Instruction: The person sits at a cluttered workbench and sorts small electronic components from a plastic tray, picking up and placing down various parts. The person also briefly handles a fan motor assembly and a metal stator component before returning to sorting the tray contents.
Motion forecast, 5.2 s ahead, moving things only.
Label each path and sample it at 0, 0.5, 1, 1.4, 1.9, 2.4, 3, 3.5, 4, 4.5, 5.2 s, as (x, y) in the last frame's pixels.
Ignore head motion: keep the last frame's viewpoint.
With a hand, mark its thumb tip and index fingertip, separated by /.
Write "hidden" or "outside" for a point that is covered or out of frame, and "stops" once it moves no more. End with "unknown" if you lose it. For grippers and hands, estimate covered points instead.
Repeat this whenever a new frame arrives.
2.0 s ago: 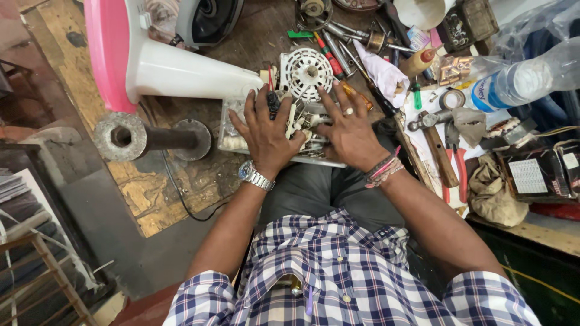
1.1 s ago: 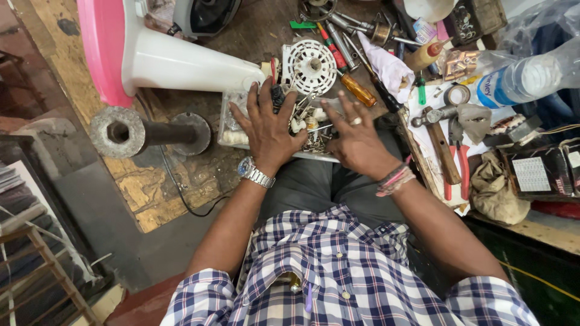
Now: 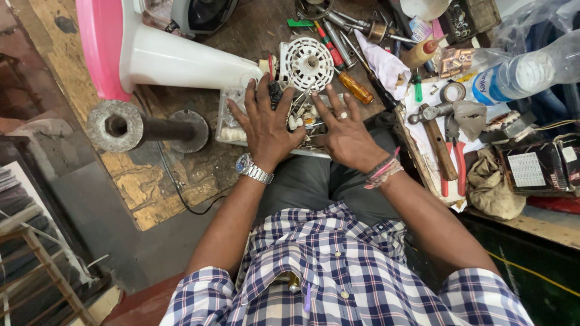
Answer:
left hand: (301, 129)/(291, 92) (302, 143)/(296, 89) (300, 138)/(299, 91) (302, 137)/(298, 89) (302, 138)/(297, 90) (300, 136)/(299, 90) (298, 138)/(297, 89) (296, 139)/(297, 89) (297, 137)/(296, 89) (298, 137)/(281, 75) (296, 136)/(300, 105)
right hand: (321, 145)/(319, 144) (317, 134)/(311, 132) (318, 137)/(306, 133) (318, 143)/(307, 133) (335, 139)/(329, 140) (325, 142)/(317, 140) (329, 142)/(325, 147) (338, 141)/(335, 145) (327, 139)/(332, 139) (297, 103)/(299, 100) (326, 148)/(316, 144)

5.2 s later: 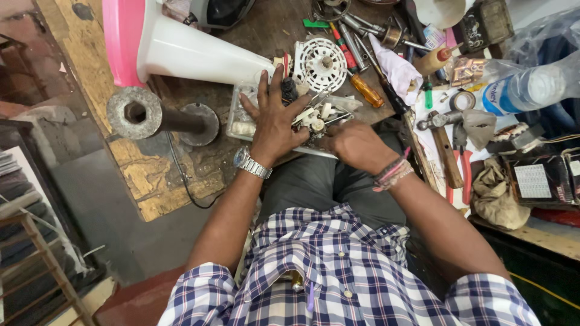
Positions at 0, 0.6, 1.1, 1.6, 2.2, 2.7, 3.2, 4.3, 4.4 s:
small metal screw: hidden hidden hidden hidden (375, 112) (388, 113) (352, 122) hidden hidden
right hand: (335, 146)/(325, 142) (350, 139)/(348, 129) (351, 138)/(344, 130) (344, 136)/(341, 127) (379, 114)/(376, 102) (382, 114)/(383, 104) (351, 129)/(354, 112) (338, 135)/(341, 129) (336, 136)/(340, 130)

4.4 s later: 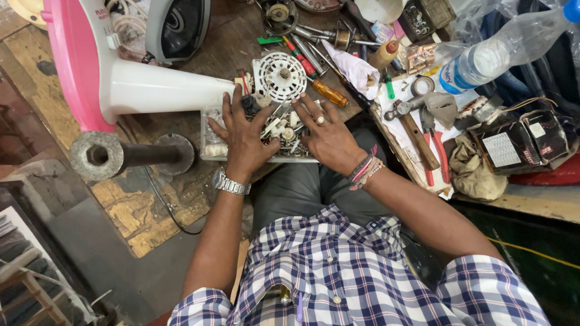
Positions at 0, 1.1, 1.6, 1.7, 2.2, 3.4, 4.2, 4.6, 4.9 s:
right hand: (303, 145)/(307, 138) (310, 143)/(310, 133) (360, 102)/(357, 98) (362, 103)/(359, 98) (364, 103)/(363, 95) (563, 165)/outside (303, 143)/(299, 140) (303, 150)/(300, 142) (311, 139)/(311, 137)

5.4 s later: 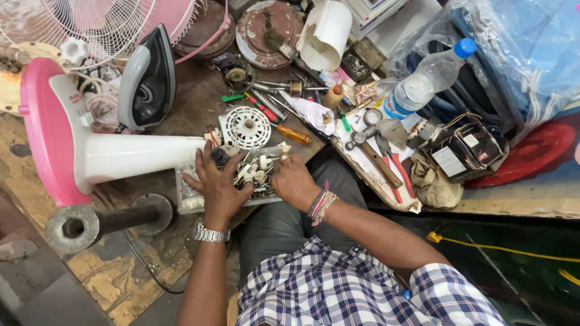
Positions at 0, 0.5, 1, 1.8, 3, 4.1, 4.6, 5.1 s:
short metal shaft: hidden (339, 191) (483, 254) hidden hidden hidden hidden hidden
right hand: (276, 183)/(281, 182) (331, 184)/(335, 178) (417, 183)/(431, 179) (281, 188)/(284, 185) (282, 191)/(284, 189) (275, 189)/(277, 187) (277, 184)/(275, 181) (276, 182)/(271, 179)

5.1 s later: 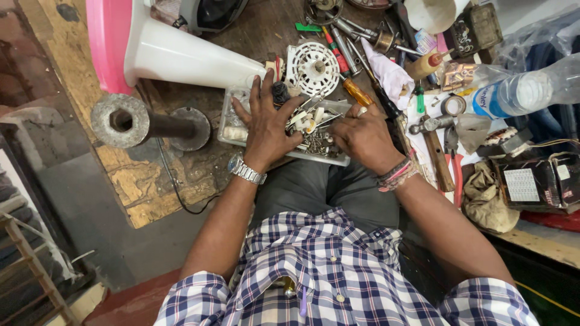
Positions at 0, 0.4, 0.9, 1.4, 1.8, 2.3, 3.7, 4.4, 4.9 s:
right hand: (336, 139)/(332, 134) (328, 146)/(330, 143) (333, 145)/(332, 143) (337, 138)/(335, 134) (343, 146)/(342, 144) (338, 138)/(333, 133) (338, 150)/(340, 149) (337, 143)/(329, 138) (335, 150)/(332, 148)

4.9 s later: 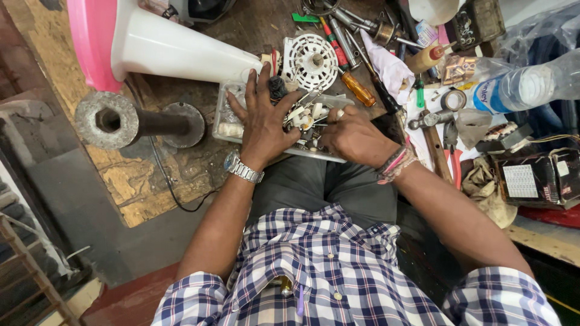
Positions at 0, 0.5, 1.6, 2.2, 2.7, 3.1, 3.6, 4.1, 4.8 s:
right hand: (332, 146)/(329, 145) (334, 146)/(331, 143) (331, 121)/(330, 115) (331, 122)/(330, 115) (330, 122)/(329, 115) (317, 129)/(317, 120) (313, 121)/(316, 111) (355, 127)/(354, 118) (330, 140)/(338, 139)

